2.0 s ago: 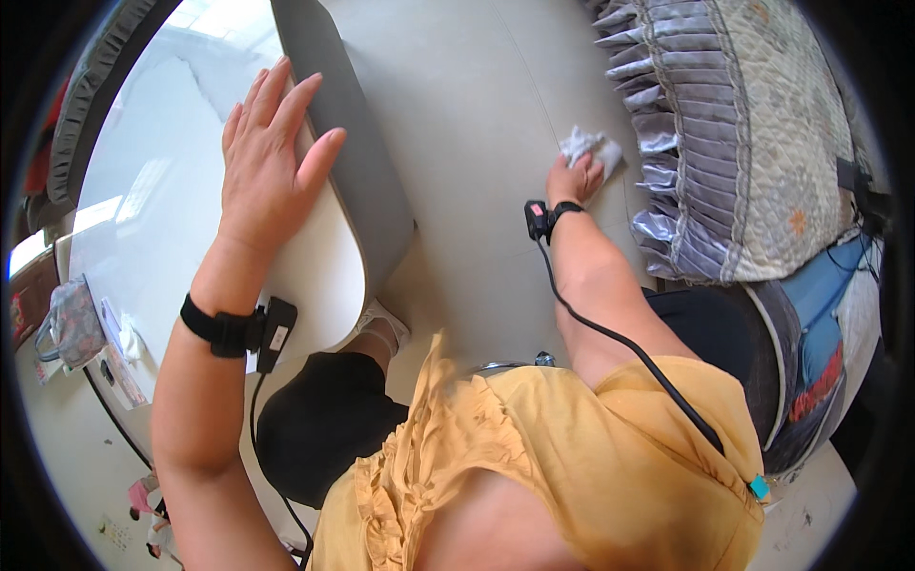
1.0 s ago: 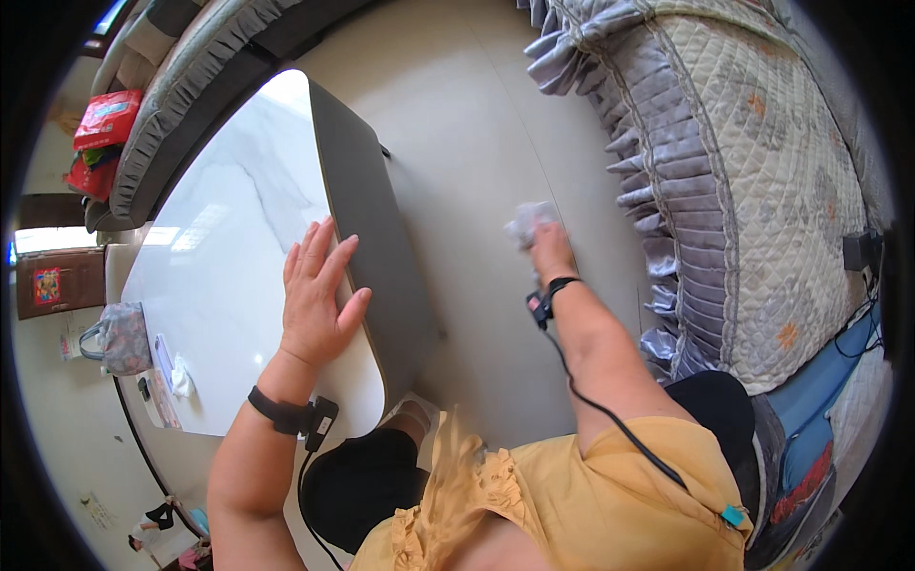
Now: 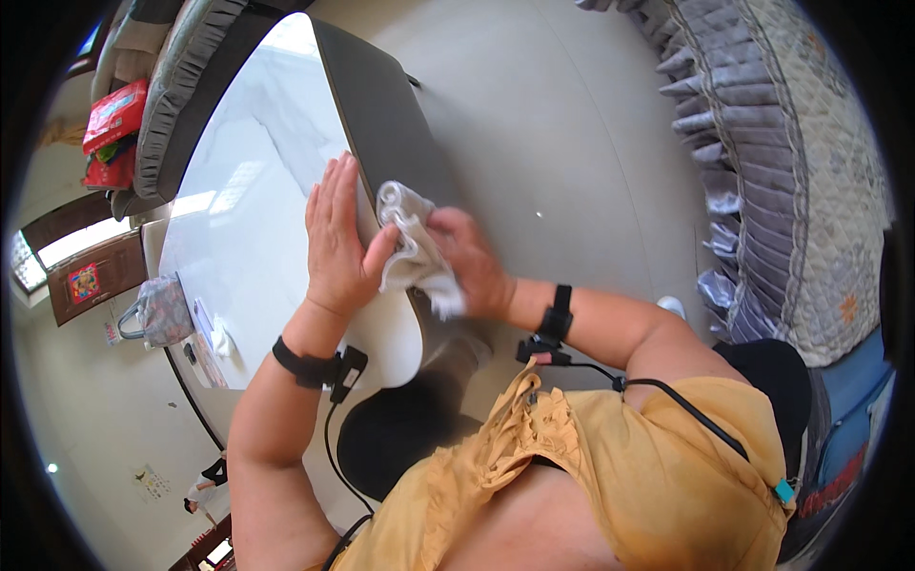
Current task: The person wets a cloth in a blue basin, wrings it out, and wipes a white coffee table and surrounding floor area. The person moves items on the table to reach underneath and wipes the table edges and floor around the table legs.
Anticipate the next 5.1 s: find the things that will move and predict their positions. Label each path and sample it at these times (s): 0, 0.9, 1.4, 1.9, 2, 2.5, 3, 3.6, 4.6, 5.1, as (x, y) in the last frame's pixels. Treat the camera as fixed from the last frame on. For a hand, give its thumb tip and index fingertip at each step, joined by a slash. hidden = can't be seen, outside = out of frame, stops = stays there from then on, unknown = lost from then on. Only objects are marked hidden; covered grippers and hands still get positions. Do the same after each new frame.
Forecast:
white cleaning cloth: (416, 247) (393, 7) (462, 117) (488, 148) (462, 126) (428, 191) (497, 263) (437, 81) (416, 227) (493, 318)
left hand: (391, 229)/(354, 159) (402, 226)/(375, 158) (395, 211)/(373, 151) (385, 213)/(362, 160) (386, 208)/(364, 155) (383, 206)/(363, 156) (375, 198)/(358, 151) (382, 227)/(364, 172) (371, 200)/(342, 149) (362, 172)/(350, 133)
right hand: (425, 271)/(414, 226) (386, 16)/(394, 24) (443, 154)/(443, 143) (472, 165)/(476, 175) (454, 131)/(456, 133) (420, 217)/(418, 195) (477, 281)/(477, 276) (425, 80)/(426, 81) (418, 266)/(414, 242) (501, 336)/(499, 324)

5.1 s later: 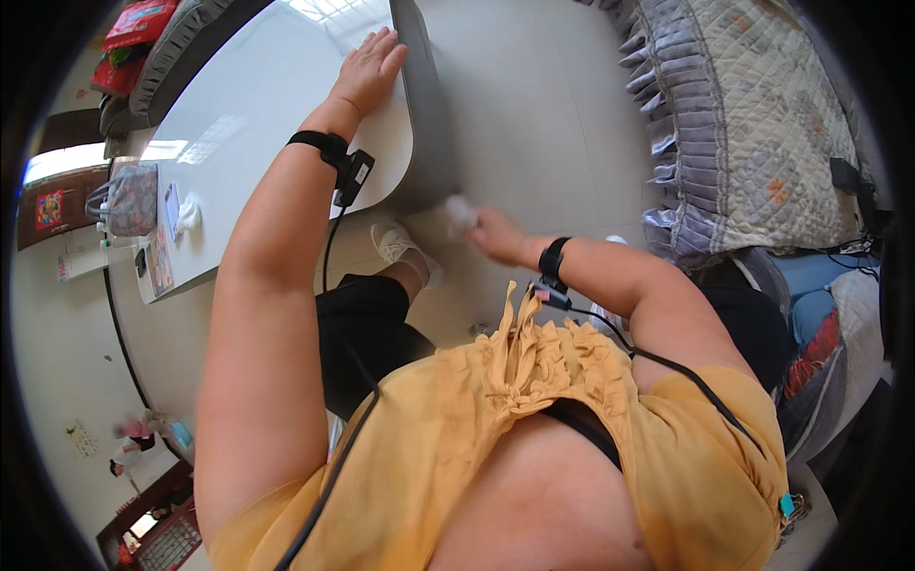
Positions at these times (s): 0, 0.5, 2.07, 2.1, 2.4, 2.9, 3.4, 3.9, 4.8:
white cleaning cloth: (460, 214) (446, 74) (435, 196) (413, 206) (376, 251) (365, 209) (412, 210) (470, 205) (404, 194)
left hand: (397, 50)/(392, 31) (287, 224)/(321, 205) (270, 231)/(296, 215) (284, 229)/(310, 212) (339, 232)/(335, 208) (364, 194)/(361, 196) (387, 212)/(393, 208) (418, 199)/(432, 189) (395, 197)/(388, 192)
right hand: (466, 230)/(464, 224) (424, 73)/(437, 84) (426, 195)/(427, 186) (404, 205)/(408, 197) (358, 182)/(365, 194) (347, 143)/(338, 108) (346, 142)/(340, 110) unknown

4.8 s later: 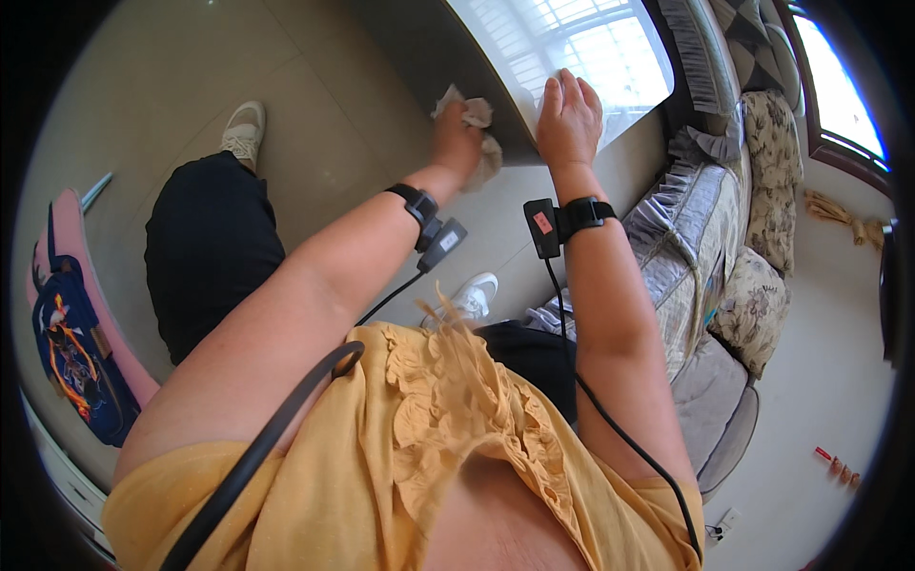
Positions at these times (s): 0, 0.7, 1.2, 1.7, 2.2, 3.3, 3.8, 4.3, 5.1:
white cleaning cloth: (473, 128) (482, 211) (494, 215) (481, 164) (475, 187) (415, 24) (409, 15) (433, 60) outside
left hand: (469, 122)/(467, 110) (485, 193)/(488, 175) (482, 189)/(477, 183) (473, 156)/(475, 150) (484, 172)/(486, 158) (454, 51)/(425, 23) (422, 32)/(407, 8) (437, 75)/(432, 55) (468, 12)/outside
right hand: (547, 84)/(563, 74) (550, 86)/(564, 75) (550, 82)/(562, 71) (553, 90)/(566, 78) (554, 84)/(565, 73) (551, 96)/(566, 83) (551, 98)/(568, 85) (543, 89)/(562, 76) (492, 67)/(529, 46)

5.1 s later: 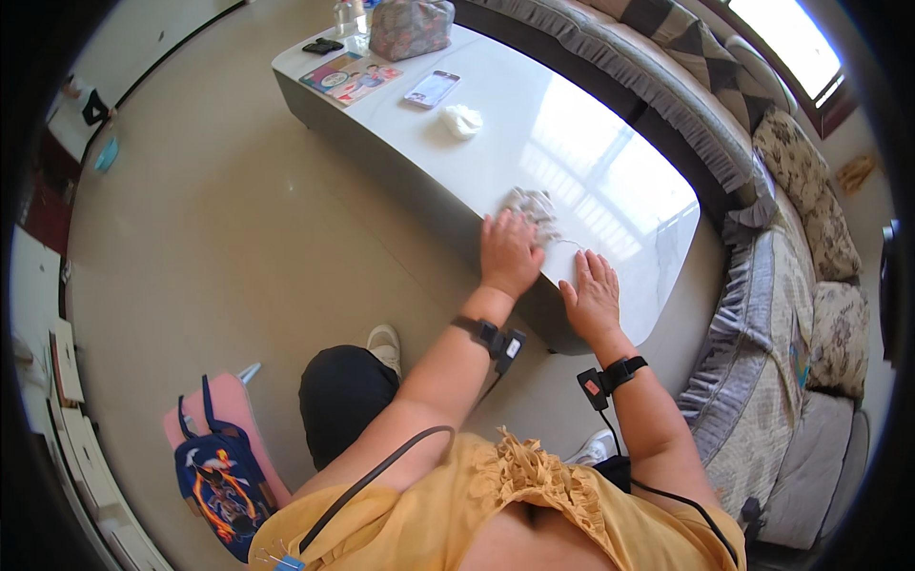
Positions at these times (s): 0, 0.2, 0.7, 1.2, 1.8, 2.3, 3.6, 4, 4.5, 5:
white cleaning cloth: (529, 213) (490, 175) (413, 129) (568, 284) (490, 273) (447, 247) (355, 142) (321, 92) (394, 208) (350, 161)
left hand: (534, 245)/(530, 226) (493, 202)/(487, 187) (419, 144)/(420, 137) (550, 292)/(562, 283) (485, 256)/(498, 248) (425, 237)/(435, 229) (352, 138)/(347, 139) (329, 100)/(324, 100) (393, 175)/(388, 175) (350, 156)/(346, 159)
right hand: (564, 284)/(582, 254) (564, 285)/(584, 254) (561, 283)/(584, 257) (585, 279)/(601, 249) (584, 272)/(601, 245) (565, 247)/(577, 237) (398, 169)/(391, 136) (370, 150)/(361, 119) stops

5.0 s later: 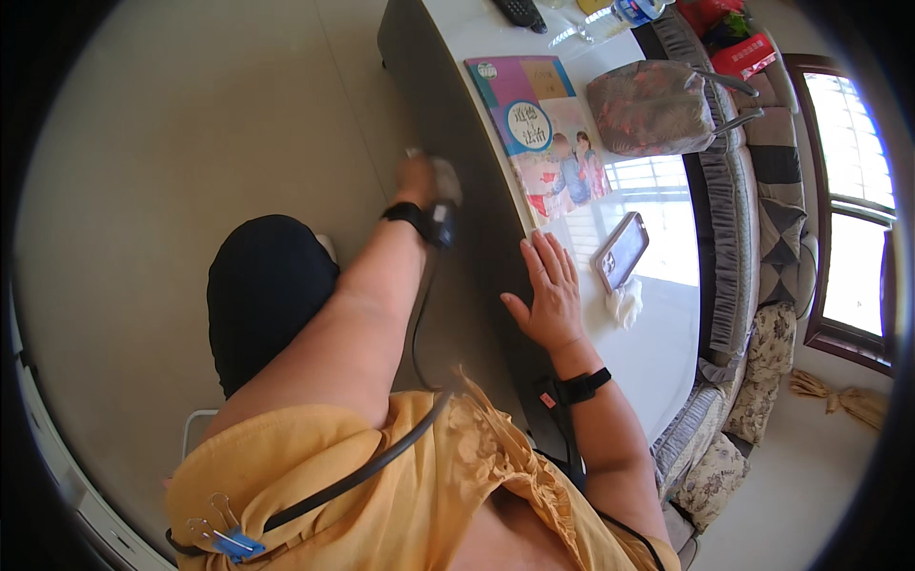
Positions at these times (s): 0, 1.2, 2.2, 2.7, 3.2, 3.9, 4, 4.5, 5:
white cleaning cloth: (437, 176) (419, 64) (412, 43) (400, 57) outside (399, 16) outside outside (408, 44)
left hand: (443, 173)/(431, 165) (418, 39)/(423, 60) (396, 11)/(403, 16) (389, 40)/(394, 44) outside (397, 8)/(404, 21) outside outside/(427, 2) (396, 15)/(414, 27)
right hand: (508, 295)/(526, 240) (497, 266)/(519, 216) (507, 307)/(515, 263) (458, 152)/(474, 105) (423, 39)/(447, 4) (433, 44)/(451, 8) (436, 48)/(454, 11) (437, 51)/(456, 15) (440, 39)/(455, 3)

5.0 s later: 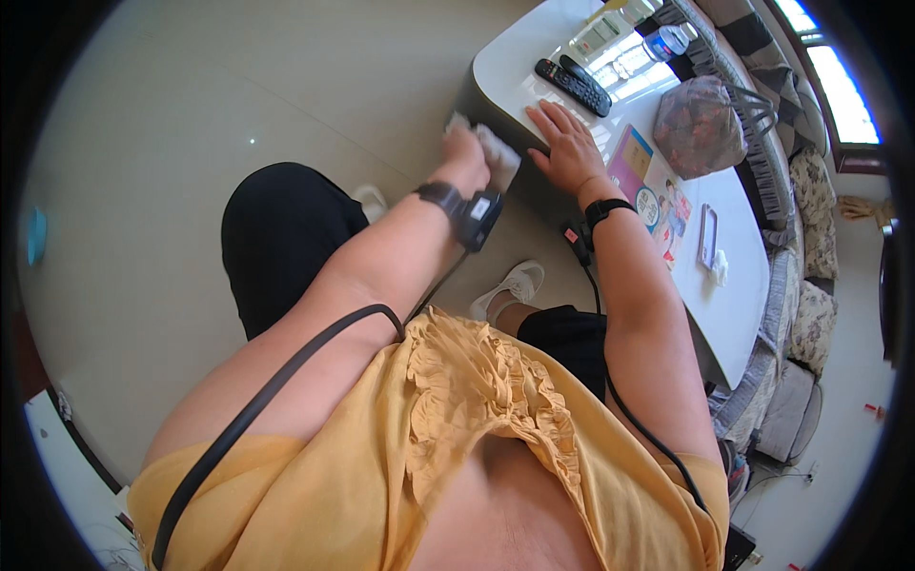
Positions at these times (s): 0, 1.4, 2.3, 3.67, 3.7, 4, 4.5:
white cleaning cloth: (488, 148) (468, 92) (409, 286) (450, 68) (456, 57) (501, 55) (397, 33)
left hand: (457, 125)/(475, 125) (469, 81)/(476, 84) (407, 290)/(420, 282) (446, 59)/(455, 67) (453, 43)/(463, 51) (500, 56)/(506, 51) (406, 20)/(410, 28)
right hand: (538, 150)/(533, 110) (545, 168)/(541, 122) (540, 162)/(531, 114) (542, 187)/(533, 148) (541, 186)/(533, 148) (541, 187)/(532, 149) (538, 165)/(528, 119)

